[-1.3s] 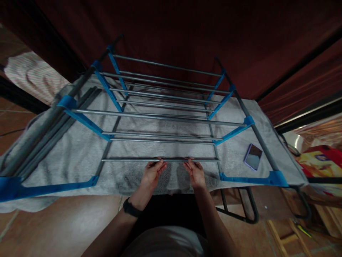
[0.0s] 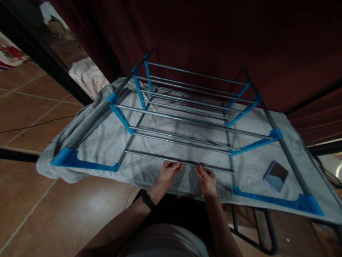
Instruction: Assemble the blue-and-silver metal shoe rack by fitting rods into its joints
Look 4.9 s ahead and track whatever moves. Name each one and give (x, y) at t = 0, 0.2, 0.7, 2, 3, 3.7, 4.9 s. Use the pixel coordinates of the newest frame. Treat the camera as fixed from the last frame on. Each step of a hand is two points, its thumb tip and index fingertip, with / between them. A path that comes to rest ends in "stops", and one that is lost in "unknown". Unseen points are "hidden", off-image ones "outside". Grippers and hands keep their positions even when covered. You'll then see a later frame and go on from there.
left hand: (183, 163)/(177, 164) (183, 163)/(177, 163) (183, 162)/(176, 163) (185, 167)/(189, 164) (185, 169)/(188, 167) (181, 167)/(188, 166) (167, 162)/(172, 160)

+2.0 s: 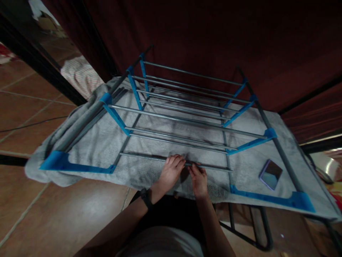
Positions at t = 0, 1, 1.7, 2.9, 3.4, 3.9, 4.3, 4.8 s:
left hand: (182, 167)/(186, 165) (182, 170)/(185, 168) (179, 168)/(185, 166) (164, 163)/(169, 161) (166, 165)/(168, 161) (164, 161)/(164, 159) (164, 161)/(164, 157) (166, 161)/(164, 159)
right hand: (193, 165)/(196, 166) (195, 167)/(197, 168) (203, 168)/(205, 172) (203, 165)/(204, 171) (208, 163)/(207, 168) (210, 162)/(209, 170) (207, 164)/(207, 166) (207, 165)/(209, 166)

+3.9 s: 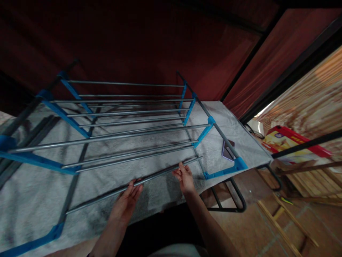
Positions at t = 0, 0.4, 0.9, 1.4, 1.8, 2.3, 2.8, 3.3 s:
left hand: (134, 184)/(134, 181) (134, 183)/(133, 179) (137, 183)/(132, 182) (136, 180)/(133, 181) (137, 183)/(131, 183) (137, 183)/(131, 182) (137, 181)/(131, 184) (131, 183)/(126, 184)
right hand: (180, 163)/(183, 170) (178, 165)/(180, 167) (178, 167)/(181, 167) (178, 168)/(181, 168) stops

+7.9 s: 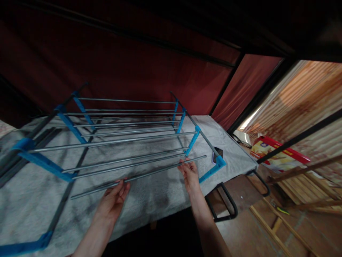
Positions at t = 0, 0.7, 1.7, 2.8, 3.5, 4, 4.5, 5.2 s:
silver metal rod: (151, 173) (144, 176) (139, 173) (141, 178) stops
left hand: (123, 185)/(119, 182) (125, 183)/(121, 181) (119, 182)/(118, 181) (120, 188)/(117, 188) (122, 187)/(115, 191) stops
right hand: (183, 163)/(187, 160) (185, 164)/(187, 163) (182, 161)/(184, 163) (180, 167)/(180, 168) (177, 169)/(179, 170) (176, 169)/(178, 170) (176, 170)/(178, 171) (174, 170)/(175, 171)

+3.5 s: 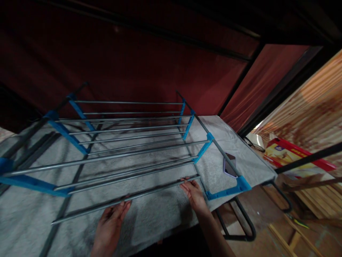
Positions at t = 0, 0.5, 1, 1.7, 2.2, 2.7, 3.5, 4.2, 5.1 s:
left hand: (124, 203)/(116, 208) (125, 203)/(118, 206) (121, 202)/(117, 207) (124, 203)/(119, 208) (91, 210)/(85, 215) (82, 209)/(77, 214) (84, 210)/(73, 220) (109, 204)/(99, 210) (121, 206)/(112, 209)

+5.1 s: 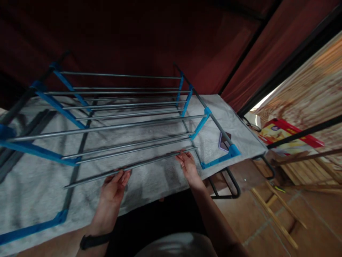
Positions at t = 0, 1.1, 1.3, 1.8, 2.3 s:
left hand: (125, 174)/(117, 175) (126, 173)/(118, 178) (128, 171)/(122, 174) (137, 169)/(131, 172) (144, 168)/(137, 171)
right hand: (181, 152)/(184, 154) (193, 150)/(192, 153) (190, 152)/(192, 154) (175, 160)/(179, 160) (172, 163)/(176, 163)

